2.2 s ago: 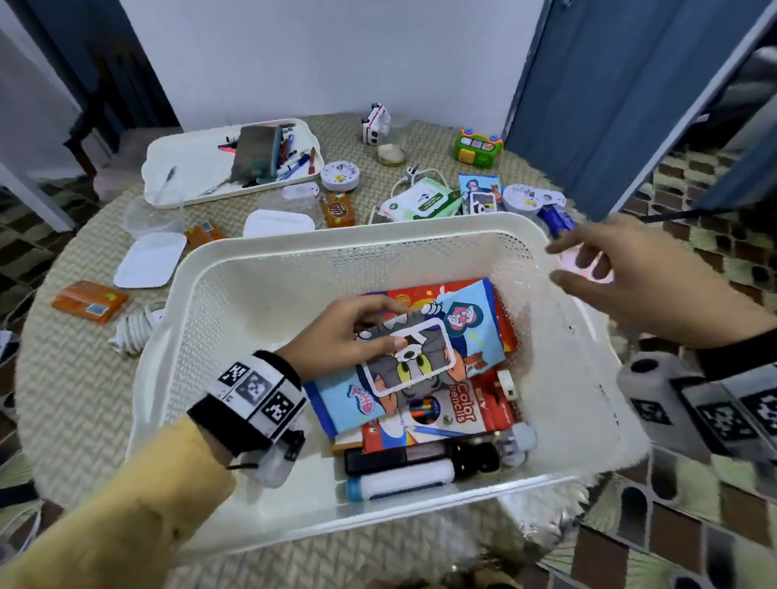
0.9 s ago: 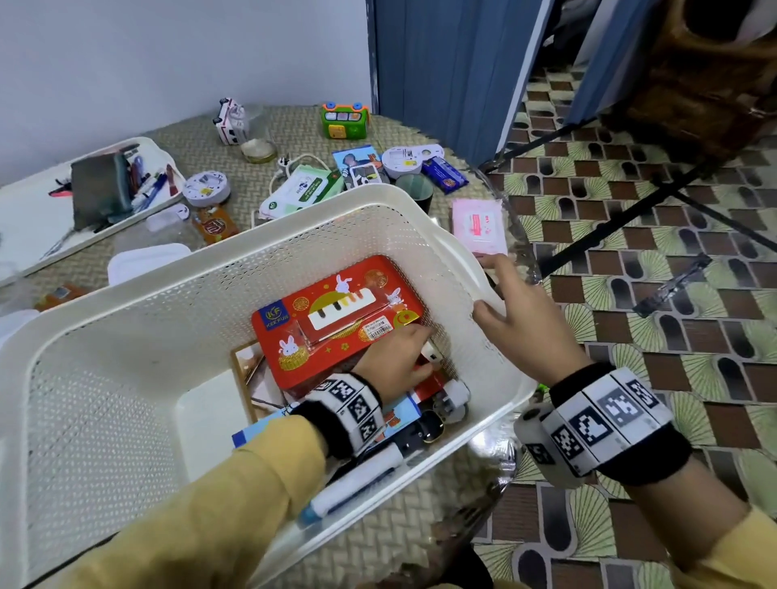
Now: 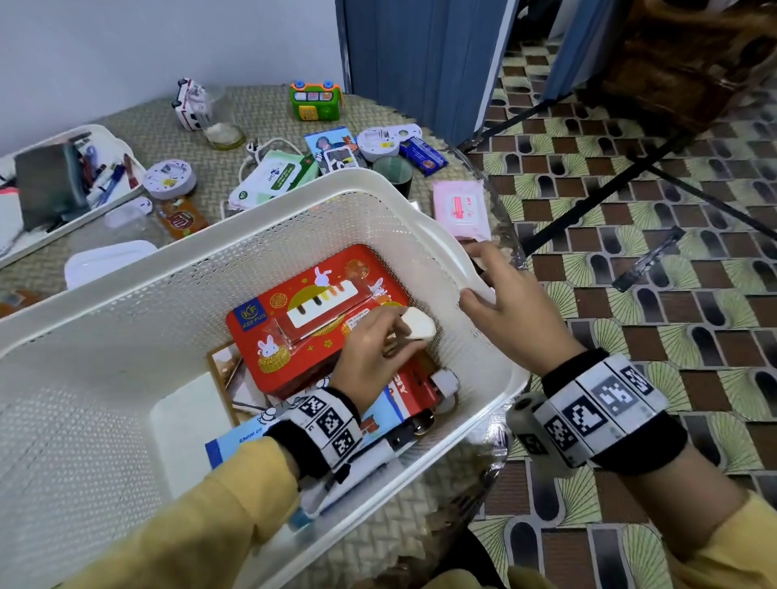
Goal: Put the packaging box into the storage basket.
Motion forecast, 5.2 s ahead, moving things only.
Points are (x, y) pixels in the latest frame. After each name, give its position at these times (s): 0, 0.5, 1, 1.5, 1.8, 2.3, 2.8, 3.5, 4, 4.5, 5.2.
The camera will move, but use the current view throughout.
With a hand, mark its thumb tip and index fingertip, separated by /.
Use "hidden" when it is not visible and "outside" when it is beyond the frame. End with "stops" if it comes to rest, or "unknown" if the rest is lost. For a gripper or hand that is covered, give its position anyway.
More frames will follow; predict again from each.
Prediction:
blue Tom and Jerry packet: (297, 419) (297, 419) (297, 419) (297, 419) (297, 419) (297, 419) (297, 419) (297, 419) (336, 425) (345, 396) (366, 391)
small white rounded object: (418, 323) (436, 404) (439, 404) (437, 408) (443, 401) (429, 412) stops
left hand: (421, 349)/(409, 333) (442, 419)/(435, 398) (441, 420)/(432, 397) (433, 412)/(434, 389) (447, 408)/(437, 382) (437, 425)/(427, 409) (433, 422)/(426, 417) (428, 420)/(433, 385) (378, 409)/(380, 379) (402, 413)/(411, 365) (362, 436)/(373, 385)

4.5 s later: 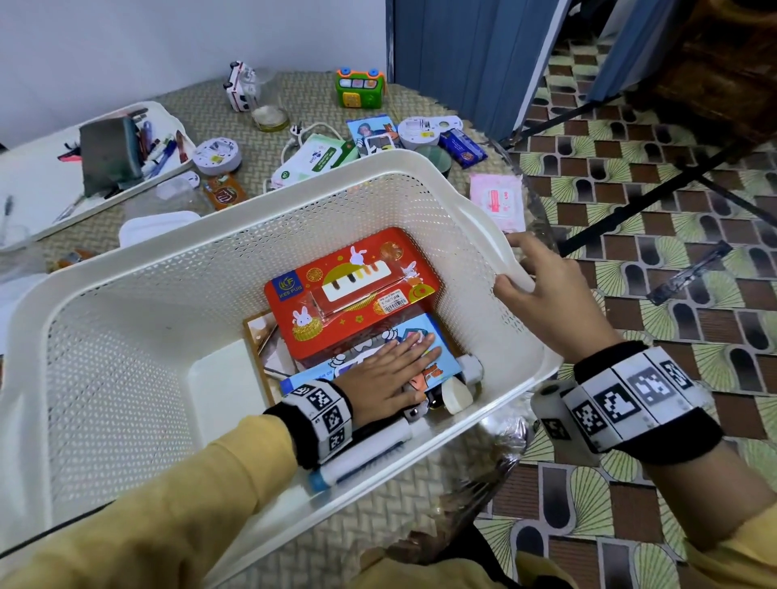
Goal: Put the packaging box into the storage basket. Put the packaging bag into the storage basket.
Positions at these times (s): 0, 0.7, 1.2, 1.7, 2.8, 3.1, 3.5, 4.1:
blue Tom and Jerry packet: (374, 368) (395, 367) (395, 368) (379, 354) stops
left hand: (425, 394)/(437, 349) (384, 412)/(398, 365) (399, 391)/(408, 360) (432, 304)/(441, 291) (703, 306)/(681, 294) (676, 275)/(657, 268) (637, 230)/(618, 225) (563, 173)/(542, 177)
right hand: (499, 279)/(493, 244) (500, 278)/(491, 245) (500, 278)/(491, 246) (522, 249)/(508, 244) (752, 318)/(740, 301) (718, 286)/(709, 275) (661, 228)/(647, 220) (574, 163)/(556, 164)

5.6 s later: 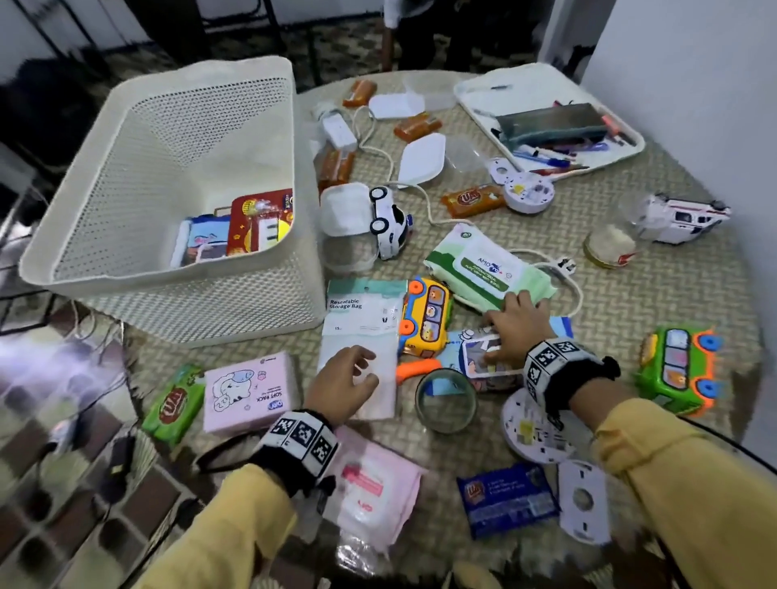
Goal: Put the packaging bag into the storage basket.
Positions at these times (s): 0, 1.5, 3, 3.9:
blue Tom and Jerry packet: (498, 355) (461, 312) (71, 462) (69, 104)
white and teal resealable storage bag pack: (362, 344) (366, 344) (79, 302) (114, 73)
left hand: (376, 378)/(375, 362) (355, 345)/(339, 310) (35, 301)/(10, 234) (87, 76)/(69, 28)
right hand: (478, 360)/(489, 322) (463, 286)/(474, 272) (123, 431)/(134, 424) (121, 91)/(132, 50)

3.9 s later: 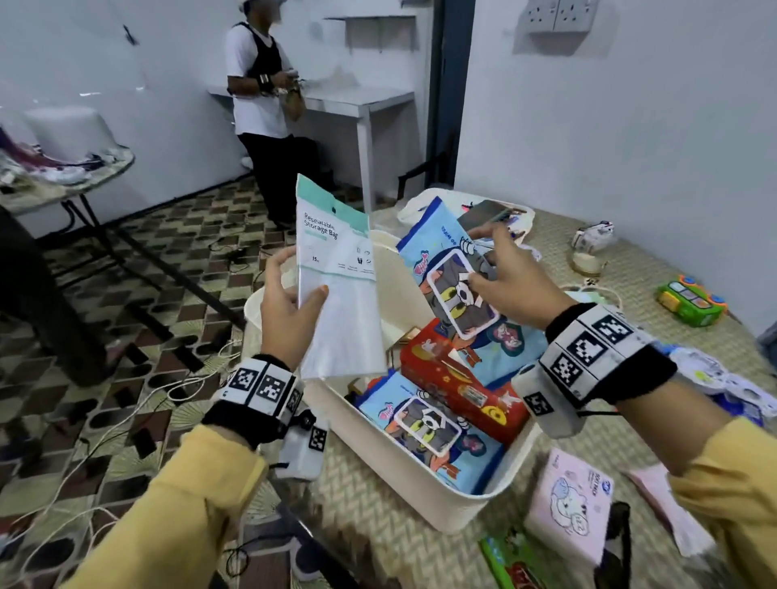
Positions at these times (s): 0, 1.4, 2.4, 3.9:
blue Tom and Jerry packet: (465, 295) (423, 431) (408, 400) hidden
white and teal resealable storage bag pack: (338, 282) (310, 293) (321, 292) (410, 429)
left hand: (325, 293)/(301, 258) (293, 304)/(285, 271) (309, 294)/(301, 259) (411, 476)/(463, 476)
right hand: (471, 272)/(468, 240) (422, 443)/(377, 407) (449, 322)/(455, 299) (542, 410)/(559, 384)

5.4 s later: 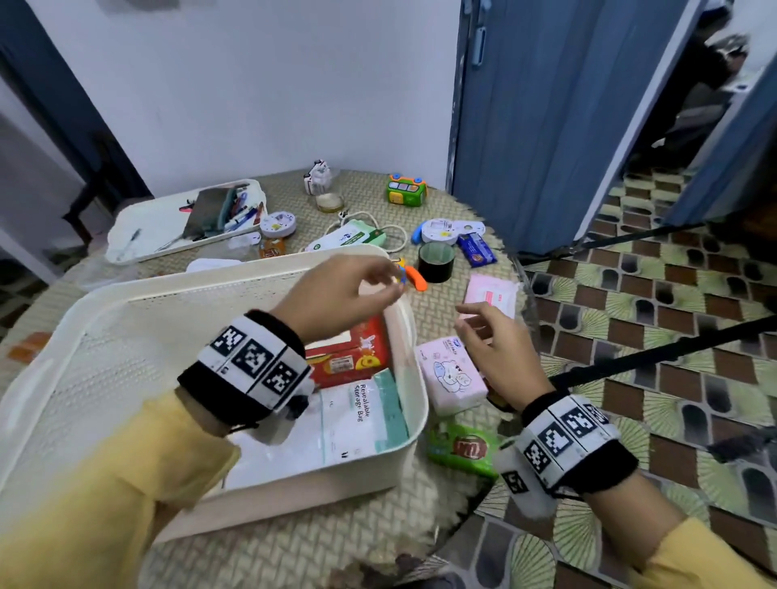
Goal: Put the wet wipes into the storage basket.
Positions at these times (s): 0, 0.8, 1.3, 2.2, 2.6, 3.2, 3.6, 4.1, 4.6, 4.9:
green and white wet wipes pack: (347, 237) (347, 237) (347, 237) (347, 237) (347, 237) (347, 237) (351, 241) (347, 255) (343, 237) (342, 209)
left hand: (400, 291)/(403, 287) (686, 411)/(680, 386) (648, 388)/(638, 371) (566, 276)/(545, 271) (522, 255)/(494, 260) (441, 244)/(414, 262) (371, 235)/(351, 247) (352, 243)/(315, 258) (351, 220)/(316, 234) (358, 199)/(325, 206)
right hand: (455, 317)/(452, 310) (753, 449)/(748, 425) (717, 409)/(712, 393) (587, 277)/(576, 271) (530, 257)/(516, 254) (436, 236)/(424, 236) (380, 228)/(368, 223) (366, 234)/(347, 230) (362, 220)/(343, 211) (362, 171)/(344, 178)

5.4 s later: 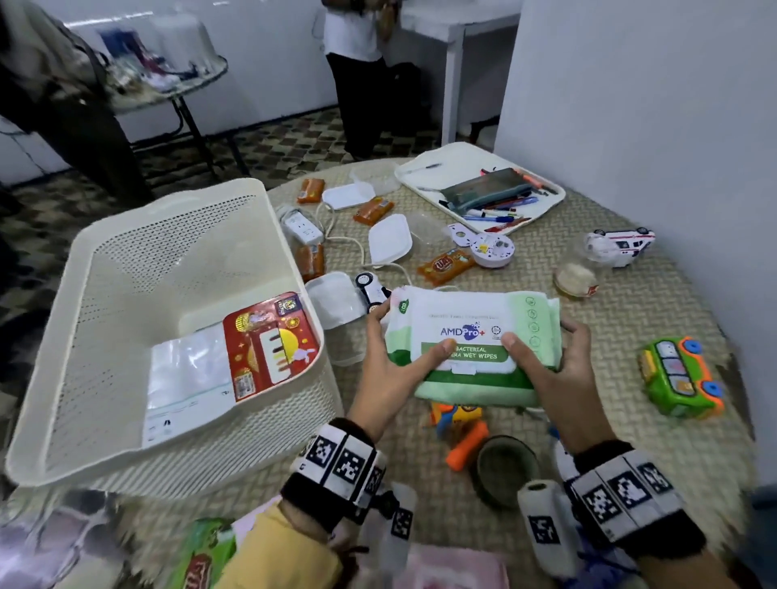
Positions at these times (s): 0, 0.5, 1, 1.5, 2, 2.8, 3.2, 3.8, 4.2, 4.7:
green and white wet wipes pack: (471, 344) (445, 416) outside outside (17, 346) (134, 316) (172, 322) (169, 376) (170, 393) (184, 414)
left hand: (448, 348)/(405, 305) (402, 415)/(368, 329) outside/(232, 451) outside outside (73, 295)/(125, 232) (130, 300)/(184, 246) (158, 342)/(206, 326) (167, 361)/(209, 361) (143, 429)/(199, 442)
right hand: (505, 338)/(542, 312) (486, 451)/(559, 418) outside outside/(96, 554) (6, 373)/(99, 331) (98, 354)/(195, 314) (143, 372)/(218, 323) (153, 414)/(209, 366) (172, 398)/(194, 374) (212, 417)/(245, 397)

